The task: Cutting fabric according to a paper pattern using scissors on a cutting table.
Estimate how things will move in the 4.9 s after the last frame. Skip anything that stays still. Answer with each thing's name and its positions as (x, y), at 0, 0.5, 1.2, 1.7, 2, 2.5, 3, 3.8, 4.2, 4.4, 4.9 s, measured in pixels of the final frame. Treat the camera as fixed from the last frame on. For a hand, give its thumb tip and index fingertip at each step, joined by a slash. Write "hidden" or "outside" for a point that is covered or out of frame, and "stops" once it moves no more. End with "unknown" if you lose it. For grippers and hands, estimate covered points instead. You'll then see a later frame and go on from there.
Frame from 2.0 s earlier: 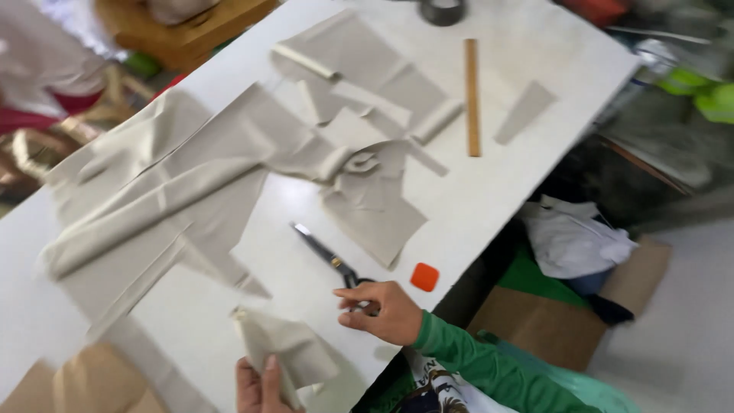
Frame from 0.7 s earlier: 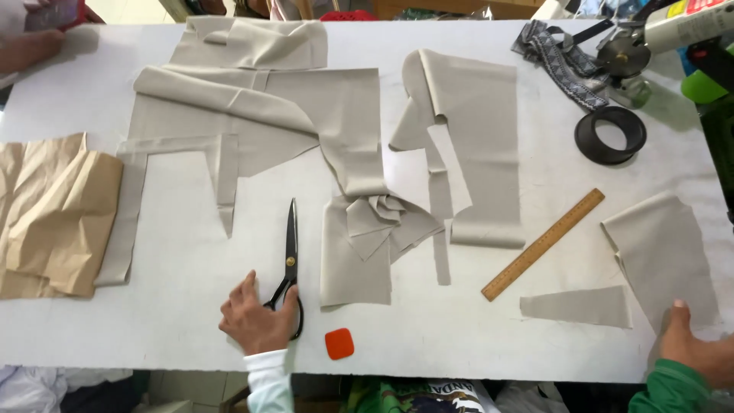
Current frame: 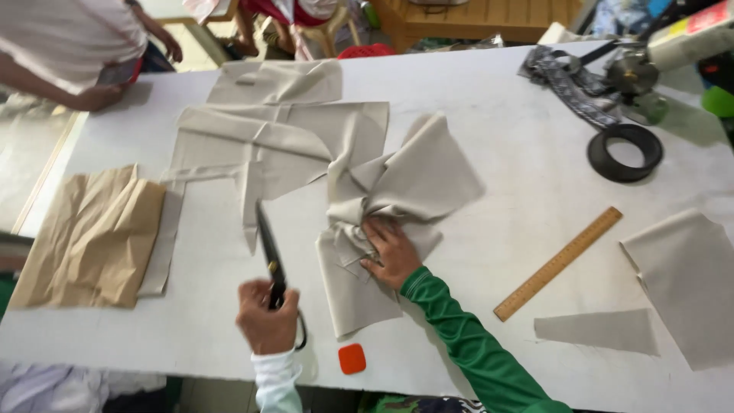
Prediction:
black tailor's scissors: (275, 273) (480, 230) (557, 238) (555, 248) stops
bunch of beige fabric scraps: (350, 184) (308, 219) (329, 166) (333, 160) (325, 200) (349, 209) (335, 224) (333, 244) (338, 238) (327, 243) (325, 237)
left hand: (290, 291)/(274, 286) (462, 260)/(450, 242) (368, 163)/(357, 151) (307, 96)/(277, 62) (339, 207)/(335, 191) (239, 255)/(205, 250) (349, 233)/(332, 225) (294, 238)/(274, 227) (335, 265)/(273, 233) (311, 272)/(249, 256) (318, 243)/(303, 247)
right hand: (361, 263)/(366, 222) (491, 230)/(477, 223) (553, 251)/(567, 238) (467, 248)/(500, 205) (363, 251)/(387, 174) (379, 242)/(375, 230) (359, 241)/(365, 235) (368, 247)/(372, 233) (410, 212)/(430, 223) (415, 240)/(437, 218) (366, 224)/(379, 219)

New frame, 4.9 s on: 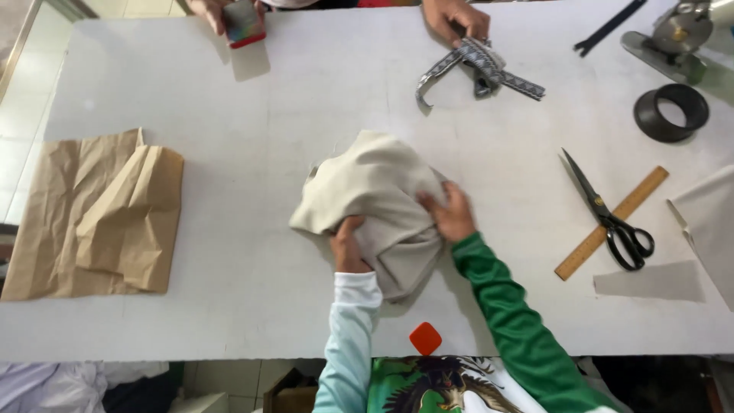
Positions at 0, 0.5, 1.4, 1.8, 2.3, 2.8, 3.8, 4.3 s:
bunch of beige fabric scraps: (373, 209) (387, 231) (390, 241) (383, 212) hidden hidden (482, 162) (514, 257)
orange tailor's chalk: (425, 338) (425, 338) (425, 338) (425, 338) (436, 317) (576, 290) (660, 270) (660, 270)
left hand: (363, 216)/(338, 221) (364, 236)/(367, 226) (391, 271)/(390, 236) (379, 176)/(382, 168) unknown
right hand: (417, 193)/(426, 188) (424, 201)/(402, 193) (432, 214)/(401, 230) (438, 271)/(440, 215) (442, 317)/(436, 303) (569, 284)/(577, 279) (563, 235)/(574, 215) (615, 244)/(565, 206)

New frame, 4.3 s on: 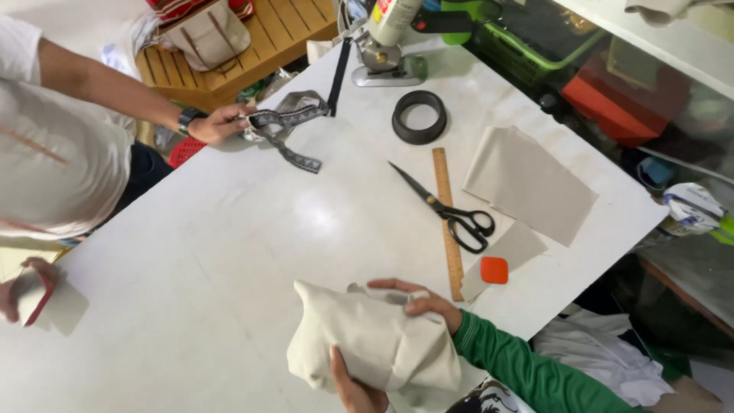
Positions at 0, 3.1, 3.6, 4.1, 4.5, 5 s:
bunch of beige fabric scraps: (373, 342) (339, 174) stops
large beige fabric panel with red cross mark: hidden hidden outside (392, 357) outside (293, 412)

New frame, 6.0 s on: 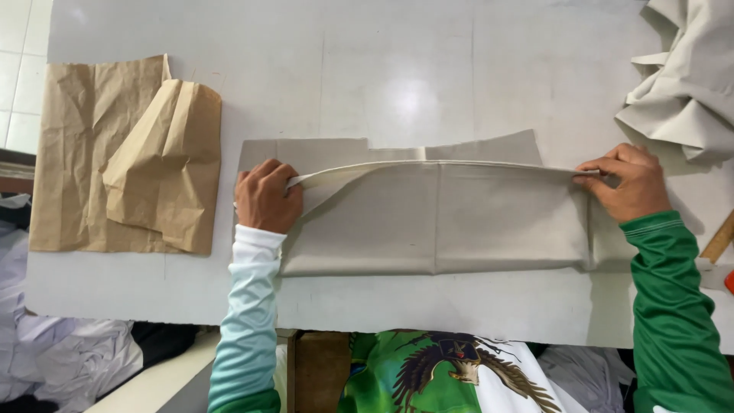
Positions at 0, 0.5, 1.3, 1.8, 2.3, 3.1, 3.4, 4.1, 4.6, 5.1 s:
bunch of beige fabric scraps: (686, 80) (686, 80) (686, 80) (686, 80) (720, 50) (709, 73) stops
large beige fabric panel with red cross mark: (442, 209) (436, 245) (438, 171) outside stops
left hand: (288, 187)/(292, 186) (294, 349)/(288, 321) (359, 146)/(325, 102) (311, 218)/(261, 181) (443, 252)/(398, 212) (520, 231)/(506, 193) (522, 258)/(506, 225) (658, 270)/(662, 234) outside (633, 324)/(637, 302)
right hand: (574, 181)/(585, 166) (594, 349)/(599, 318) (555, 204)/(583, 161) (584, 224)/(624, 184) (700, 124)/outside outside outside unknown

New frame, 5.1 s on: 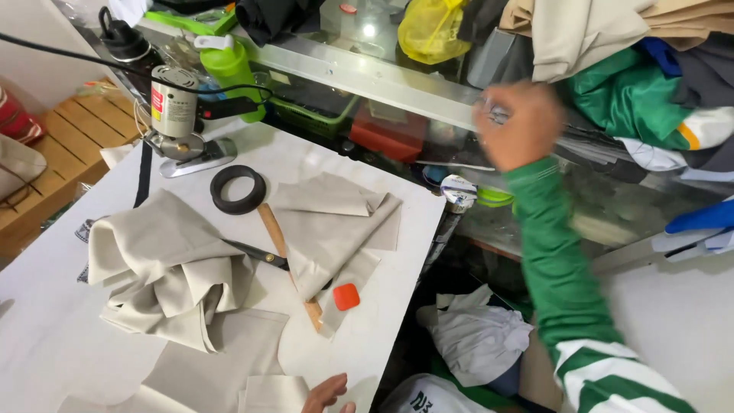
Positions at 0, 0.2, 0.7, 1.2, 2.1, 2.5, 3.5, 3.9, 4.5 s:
large beige fabric panel: (585, 32) (582, 25) (470, 192) outside outside outside outside outside outside
left hand: (351, 401)/(342, 375) (367, 388)/(362, 365) (363, 412)/(359, 389) outside outside outside outside outside outside
right hand: (484, 103)/(483, 100) (535, 66)/(599, 25) unknown

